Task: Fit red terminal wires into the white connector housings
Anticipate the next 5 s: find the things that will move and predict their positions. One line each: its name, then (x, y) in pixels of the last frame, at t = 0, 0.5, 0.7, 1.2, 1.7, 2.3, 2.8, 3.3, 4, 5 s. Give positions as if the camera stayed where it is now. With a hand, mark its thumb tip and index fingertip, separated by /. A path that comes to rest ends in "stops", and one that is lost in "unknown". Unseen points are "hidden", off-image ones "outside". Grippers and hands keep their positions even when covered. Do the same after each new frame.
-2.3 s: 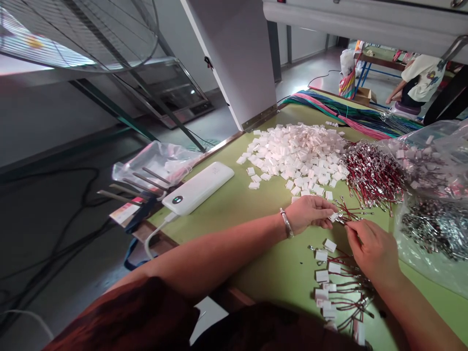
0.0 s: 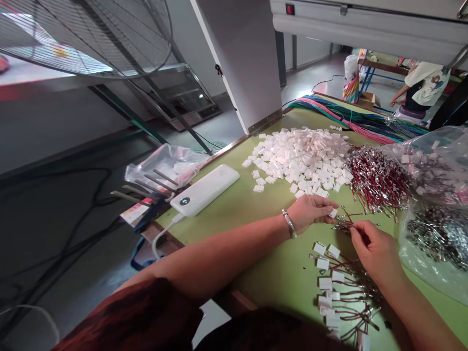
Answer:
white connector housing: (333, 213) (337, 221) (337, 226) (335, 244) (325, 253) (325, 253) (325, 253) (325, 253) hidden hidden
white connector housing: hidden hidden hidden hidden hidden (335, 211) (334, 216) (337, 229) (335, 244) hidden
red terminal wire: (350, 226) (351, 227) (348, 231) (343, 248) hidden hidden hidden hidden hidden hidden
red terminal wire: hidden hidden hidden hidden (350, 218) (353, 221) (349, 225) (348, 231) (342, 247) hidden
left hand: (336, 210)/(338, 208) (343, 218)/(339, 218) (345, 227)/(339, 224) (342, 238)/(336, 228) (325, 205)/(324, 206) (336, 211)/(335, 210) (338, 212)/(335, 214) (343, 229)/(340, 226) (335, 245)/(340, 245) (325, 221)/(327, 214)
right hand: (353, 229)/(351, 232) (357, 231)/(355, 239) (354, 233)/(353, 242) (345, 251)/(346, 261) (355, 222)/(354, 222) (357, 227)/(355, 226) (354, 232)/(352, 232) (353, 236)/(349, 236) (345, 249)/(347, 261) (355, 226)/(352, 226)

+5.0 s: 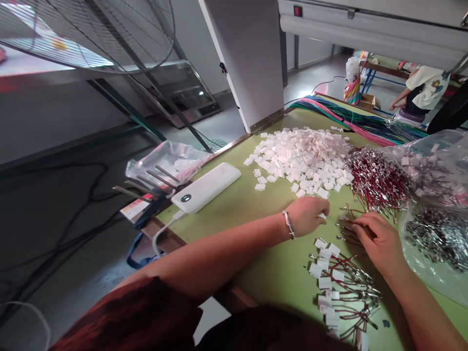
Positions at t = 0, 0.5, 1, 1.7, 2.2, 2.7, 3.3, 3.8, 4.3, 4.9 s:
white connector housing: (322, 214) (337, 212) (339, 219) (324, 257) hidden hidden hidden hidden hidden hidden
white connector housing: hidden hidden hidden hidden hidden (315, 202) (325, 206) (331, 208) (335, 213) (337, 217)
red terminal wire: (352, 221) (353, 224) (350, 228) (335, 262) hidden hidden hidden hidden hidden hidden
left hand: (325, 220)/(327, 214) (336, 211)/(338, 204) (340, 222)/(337, 218) (327, 206)/(323, 200) (308, 185)/(301, 193) (314, 206)/(316, 201) (328, 203)/(324, 204) (335, 209)/(333, 206) (339, 214)/(336, 212) (340, 220)/(337, 215)
right hand: (355, 226)/(352, 226) (357, 228)/(352, 227) (356, 233)/(355, 243) (336, 262)/(337, 267) (355, 224)/(358, 225) (356, 230)/(355, 232) (351, 226)/(350, 236) (352, 227)/(351, 238) stops

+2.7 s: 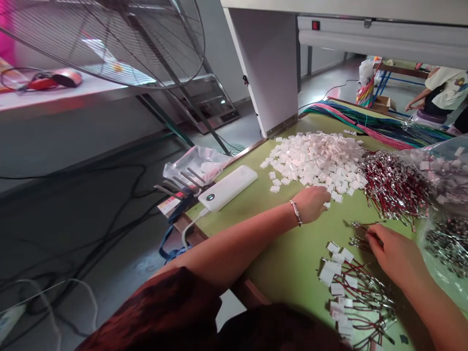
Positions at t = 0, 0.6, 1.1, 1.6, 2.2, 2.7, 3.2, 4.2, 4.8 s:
white connector housing: (327, 205) (338, 210) (344, 212) (348, 217) (350, 221) (347, 220) (345, 221) (348, 228) (354, 230)
red terminal wire: (365, 229) (365, 231) (365, 229) (361, 230) (361, 234) (358, 236) (358, 236) (358, 239) (357, 235)
left hand: (326, 209)/(329, 204) (341, 207)/(336, 207) (348, 212)/(346, 210) (352, 218)/(349, 215) (353, 225)/(350, 219) (352, 221)/(347, 218) (351, 221)/(348, 219) (352, 237)/(350, 230) (364, 234)/(353, 230)
right hand: (370, 235)/(368, 237) (365, 231)/(363, 242) (366, 232)/(365, 243) (363, 234)/(363, 246) (364, 232)/(364, 246) (361, 239)/(363, 247) (362, 240)/(360, 247) (359, 241)/(364, 255) (357, 239)/(355, 246)

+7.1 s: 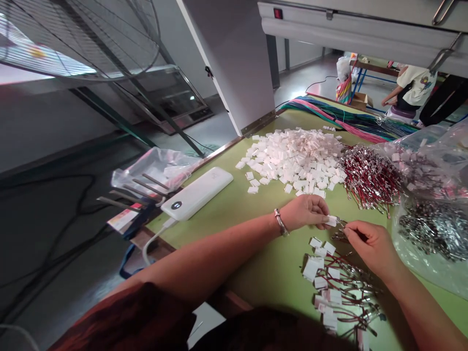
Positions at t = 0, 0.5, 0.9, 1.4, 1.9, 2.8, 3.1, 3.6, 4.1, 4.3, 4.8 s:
white connector housing: (331, 220) (331, 225) (334, 231) (335, 245) hidden hidden hidden hidden hidden hidden hidden
white connector housing: hidden hidden hidden hidden hidden (324, 212) (329, 217) (328, 223) (333, 235) (335, 269) hidden
red terminal wire: (344, 226) (343, 232) (342, 235) (345, 252) hidden hidden hidden hidden hidden hidden hidden
red terminal wire: hidden hidden hidden hidden hidden (345, 223) (340, 227) (341, 229) (341, 236) (354, 279) hidden
left hand: (333, 224)/(325, 217) (331, 227)/(336, 219) (334, 234)/(336, 231) (337, 253)/(337, 247) (299, 179)/(288, 192) (325, 213)/(328, 206) (335, 219)/(331, 214) (335, 223)/(332, 221) (341, 243)/(338, 238) (335, 287)/(337, 271) (316, 194)/(316, 186)
right hand: (346, 230)/(344, 239) (344, 236)/(346, 249) (342, 236)/(347, 250) (344, 254)/(353, 269) (349, 223)/(350, 227) (348, 225)/(346, 234) (346, 229)/(345, 237) (347, 229)/(347, 238) (344, 240)/(346, 253) (358, 240)/(359, 250) (349, 231)/(349, 234)

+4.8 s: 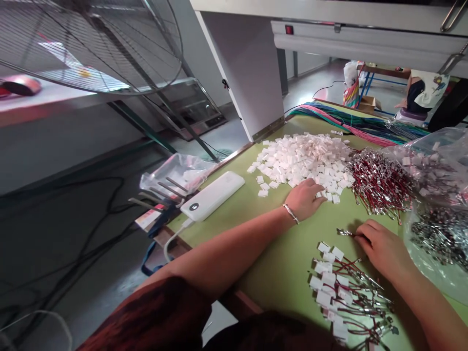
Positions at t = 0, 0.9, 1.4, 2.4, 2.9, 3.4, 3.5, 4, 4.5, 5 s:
white connector housing: hidden (334, 209) (337, 226) (336, 253) hidden hidden hidden hidden hidden hidden
white connector housing: hidden hidden hidden hidden hidden (335, 211) (338, 215) (343, 230) (343, 240) hidden
red terminal wire: (355, 234) (355, 232) (347, 238) (346, 258) hidden hidden hidden hidden hidden hidden
red terminal wire: hidden hidden hidden hidden (351, 234) (357, 226) (356, 226) (353, 233) (351, 244) hidden
left hand: (324, 198)/(324, 190) (336, 213)/(341, 205) (346, 219)/(342, 217) (344, 243)/(339, 231) (322, 203)/(325, 201) (332, 214)/(342, 199) (337, 222)/(346, 204) (344, 237)/(349, 231) (343, 244)/(355, 211) (332, 208)/(330, 203)
right hand: (358, 236)/(358, 239) (357, 235)/(357, 242) (349, 240)/(351, 251) (343, 259)/(349, 273) (355, 235)/(353, 238) (362, 230)/(359, 230) (362, 231)/(357, 231) (358, 236)/(354, 239) (352, 247)/(351, 256) (356, 236)/(357, 239)

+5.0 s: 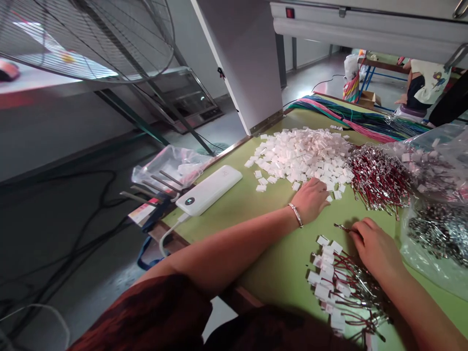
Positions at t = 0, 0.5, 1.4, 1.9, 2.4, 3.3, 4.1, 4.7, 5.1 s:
white connector housing: hidden (327, 204) (334, 210) (333, 209) (336, 213) (339, 228) (338, 240) (337, 244) (337, 244)
white connector housing: hidden hidden hidden hidden hidden hidden hidden (325, 200) (338, 215)
red terminal wire: (350, 229) (349, 225) (350, 221) (352, 225) (354, 222) (348, 230) (348, 244) hidden hidden
left hand: (330, 204)/(329, 199) (330, 209)/(331, 204) (338, 213)/(338, 205) (338, 210)/(336, 206) (340, 213)/(338, 209) (347, 234)/(344, 228) (341, 230)/(337, 221) (327, 204)/(332, 198) (340, 223)/(341, 210)
right hand: (354, 231)/(354, 234) (352, 229)/(353, 232) (351, 226)/(354, 229) (355, 226)/(358, 227) (358, 225)/(357, 226) (351, 232)/(348, 233) (345, 245)/(352, 263) (358, 228)/(357, 231) (354, 228)/(353, 233)

